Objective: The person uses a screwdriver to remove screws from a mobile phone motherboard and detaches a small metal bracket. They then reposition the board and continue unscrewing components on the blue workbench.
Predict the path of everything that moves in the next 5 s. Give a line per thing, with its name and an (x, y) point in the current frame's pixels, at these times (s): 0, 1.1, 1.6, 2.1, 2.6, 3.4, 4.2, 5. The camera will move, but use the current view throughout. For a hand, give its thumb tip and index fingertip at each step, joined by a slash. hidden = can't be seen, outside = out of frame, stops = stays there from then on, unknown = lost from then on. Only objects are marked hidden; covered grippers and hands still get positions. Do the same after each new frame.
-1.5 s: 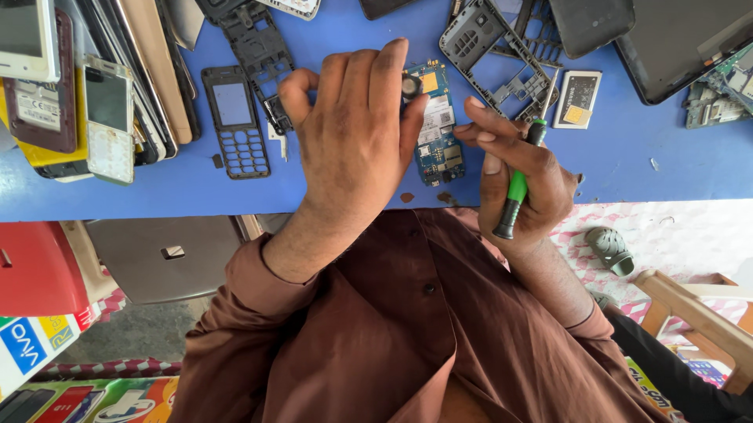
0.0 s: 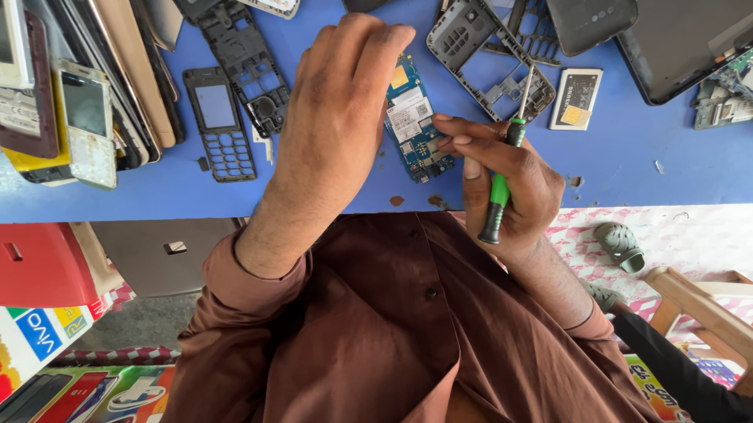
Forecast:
green and black screwdriver: (504, 179) (468, 193) (535, 155) (529, 199) (459, 162) (445, 167) stops
blue phone motherboard: (412, 120) (389, 137) (390, 148) (392, 154) (391, 150) stops
small round black speaker: hidden (375, 66) (385, 73) (395, 81) (392, 77) (389, 71) hidden hidden
left hand: (378, 75)/(396, 41) (379, 71)/(389, 36) (386, 96)/(406, 62) (395, 87)/(401, 55) (388, 90)/(399, 56) (391, 78)/(390, 47) (401, 104)/(409, 44) (399, 94)/(406, 78)
right hand: (473, 147)/(468, 142) (443, 170)/(433, 161) (493, 179)/(585, 89) (547, 229)/(499, 180) (437, 136)/(448, 120) (424, 138)/(425, 124) (419, 138)/(424, 130) (425, 136)/(429, 121)

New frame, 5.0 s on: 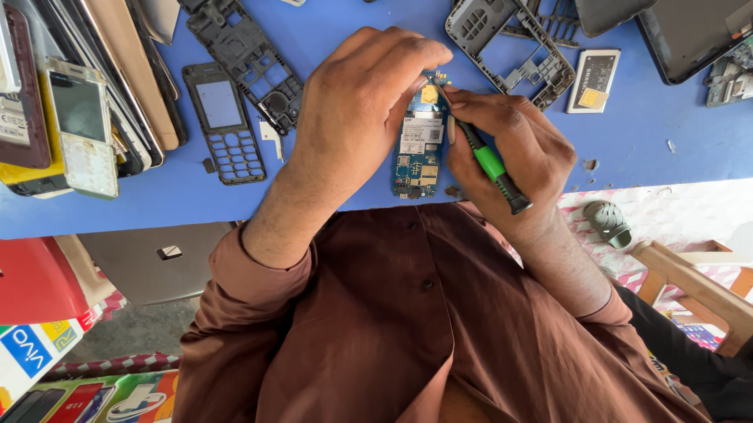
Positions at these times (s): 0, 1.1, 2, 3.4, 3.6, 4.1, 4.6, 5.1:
green and black screwdriver: (481, 153) (481, 145) (459, 157) (456, 161) (454, 160) (448, 162) (447, 160) (465, 160)
small round black speaker: hidden (419, 58) hidden hidden hidden hidden hidden (427, 76)
left hand: (423, 77)/(436, 58) (420, 70)/(432, 39) (420, 69)/(436, 44) (416, 63)/(432, 36) (416, 66)/(430, 36) (417, 75)/(429, 39) (413, 76)/(428, 37) (421, 80)/(421, 60)
right hand: (454, 121)/(462, 106) (450, 118)/(456, 99) (439, 117)/(444, 105) (440, 118)/(439, 97) (439, 121)/(440, 103) (433, 120)/(436, 100) (427, 116)/(435, 93) (445, 119)/(451, 96)

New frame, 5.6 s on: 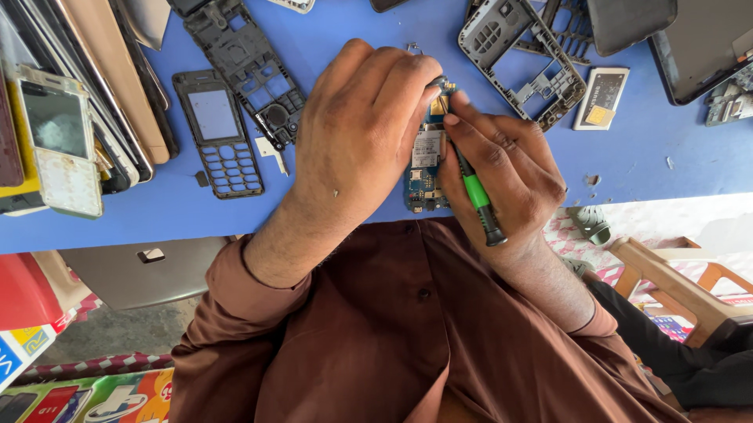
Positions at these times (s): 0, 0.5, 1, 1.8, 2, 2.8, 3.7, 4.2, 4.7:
green and black screwdriver: (469, 179) (471, 180) (470, 182) (466, 186) (462, 184) (451, 184) (513, 193) (585, 143) (498, 161)
right hand: (449, 143)/(453, 117) (452, 133)/(456, 112) (452, 138)/(455, 117) (450, 136)/(455, 117) (445, 132)/(449, 113) (433, 127)/(441, 111) (468, 150)/(500, 148) (525, 145)/(724, 134) (464, 133)/(551, 182)

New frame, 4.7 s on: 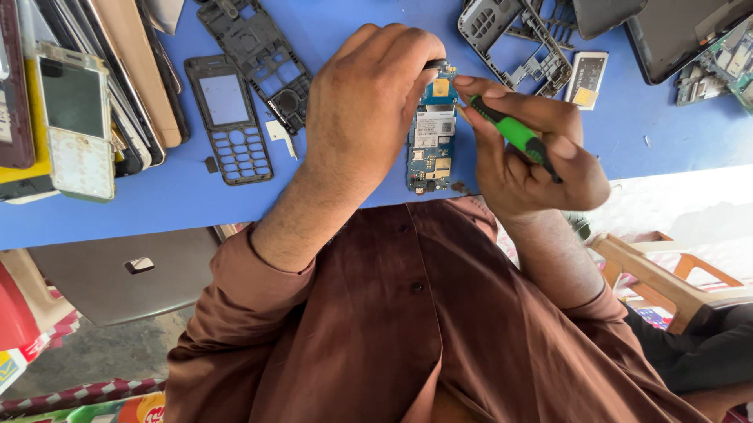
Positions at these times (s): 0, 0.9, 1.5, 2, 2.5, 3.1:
green and black screwdriver: (506, 127) (492, 132) (480, 147) (474, 144) (473, 157) (473, 158)
right hand: (470, 108)/(560, 135) (459, 106)/(475, 85) (462, 111)/(466, 93) (457, 105)/(462, 85) (454, 118)/(458, 102) (454, 120)/(456, 101)

